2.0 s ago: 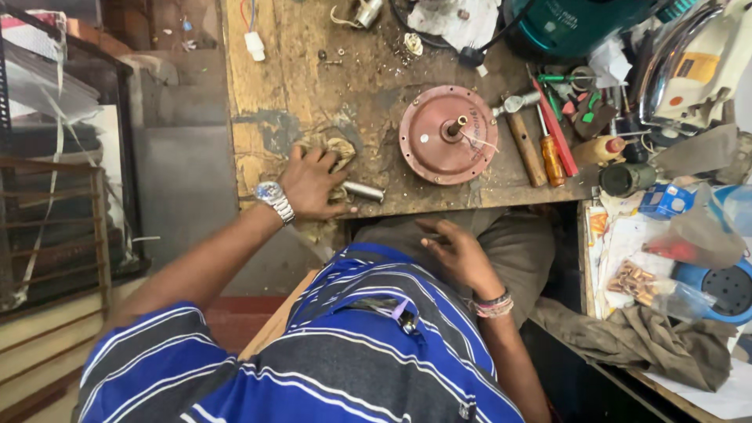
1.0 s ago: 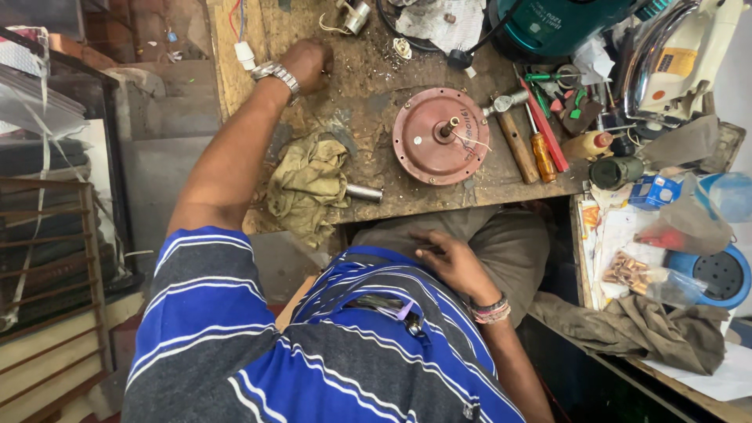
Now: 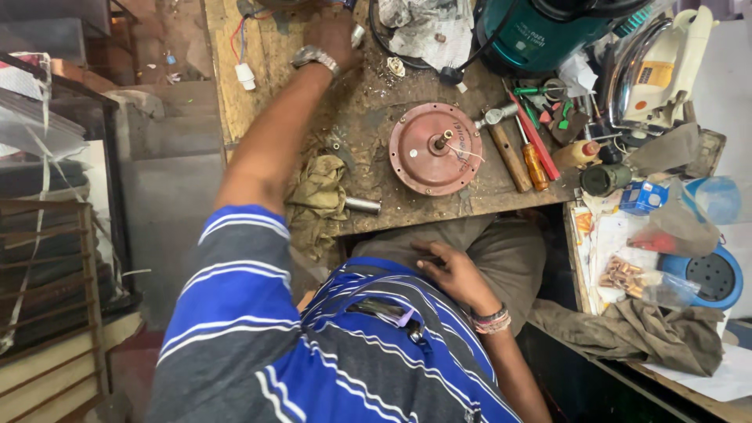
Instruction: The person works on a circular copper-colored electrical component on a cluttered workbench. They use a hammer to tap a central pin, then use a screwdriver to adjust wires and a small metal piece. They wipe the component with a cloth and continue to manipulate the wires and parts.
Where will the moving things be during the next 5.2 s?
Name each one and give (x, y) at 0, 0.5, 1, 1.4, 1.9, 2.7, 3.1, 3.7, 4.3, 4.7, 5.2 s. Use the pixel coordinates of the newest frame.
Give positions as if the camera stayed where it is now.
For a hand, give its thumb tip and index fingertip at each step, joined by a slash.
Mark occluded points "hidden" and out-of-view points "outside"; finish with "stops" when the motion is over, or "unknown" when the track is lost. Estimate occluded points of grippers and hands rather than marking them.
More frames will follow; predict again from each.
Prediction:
silver capacitor with bracket and wires: (356, 36) (380, 63) (414, 102) (456, 149) (433, 78) (417, 90) (413, 95) (435, 88) (441, 122) (440, 131) (462, 121)
dark blue rod with wires: hidden hidden hidden (591, 125) (571, 99) (545, 90) (502, 117) (502, 117) (534, 133) (522, 126) (531, 116)
right hand: (419, 266)/(415, 245) (420, 267)/(415, 244) (540, 151)/(494, 140) (549, 123)/(545, 106) (515, 90)/(517, 77) (499, 91)/(517, 82) (454, 127)/(466, 117) (440, 135)/(444, 117) (480, 132)/(471, 124) (481, 123)/(471, 117) (502, 108)/(492, 104)

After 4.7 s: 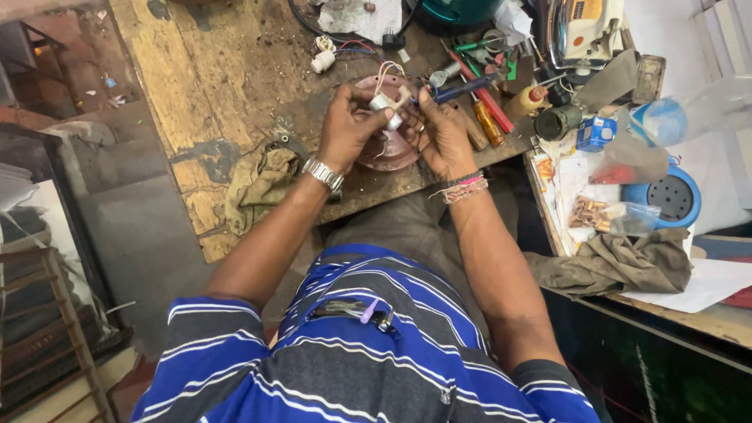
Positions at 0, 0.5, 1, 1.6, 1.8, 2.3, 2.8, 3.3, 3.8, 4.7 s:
silver capacitor with bracket and wires: (385, 112) (406, 97) (392, 119) (381, 127) (379, 132) (372, 121) (373, 116) (375, 114) stops
left hand: (390, 111)/(372, 94) (382, 116)/(368, 97) (382, 122)/(390, 105) (376, 143)/(358, 102) (382, 151)/(375, 107) (370, 137)/(376, 100) (372, 136)/(377, 93) (260, 112)/(258, 89) (268, 112)/(270, 107) (379, 114)/(360, 96)
right hand: (427, 94)/(416, 91) (444, 75)/(434, 72) (424, 105)/(414, 102) (413, 119)/(411, 111) (408, 119)/(408, 117) (403, 124)/(415, 138) (397, 127)/(402, 106) (402, 171)/(409, 141) (381, 188)/(377, 175) (404, 140)/(407, 128)

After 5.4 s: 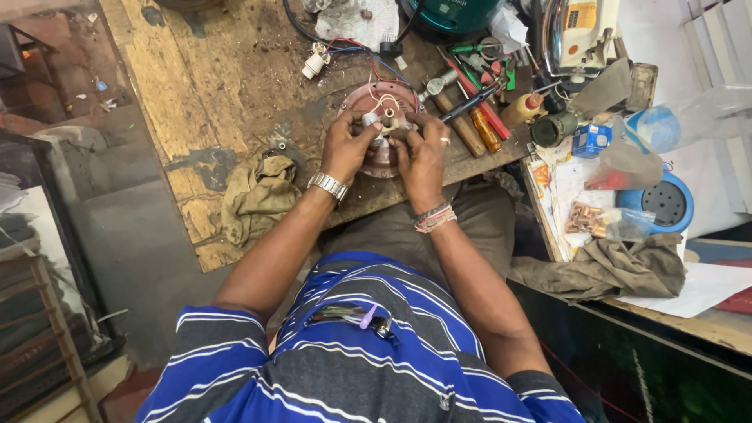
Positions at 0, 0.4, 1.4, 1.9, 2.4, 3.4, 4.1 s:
orange-handled screwdriver: (481, 123) (481, 123) (481, 123) (481, 123) (481, 123) (477, 198) (481, 165)
left hand: (378, 126)/(373, 118) (378, 125)/(374, 122) (380, 130)/(373, 121) (380, 129)/(370, 98) (379, 137)/(378, 104) stops
right hand: (395, 143)/(396, 135) (397, 144)/(395, 133) (392, 139)/(397, 121) (391, 134)/(400, 120) (389, 127)/(399, 111) (484, 217)/(490, 208) (482, 175)/(494, 166)

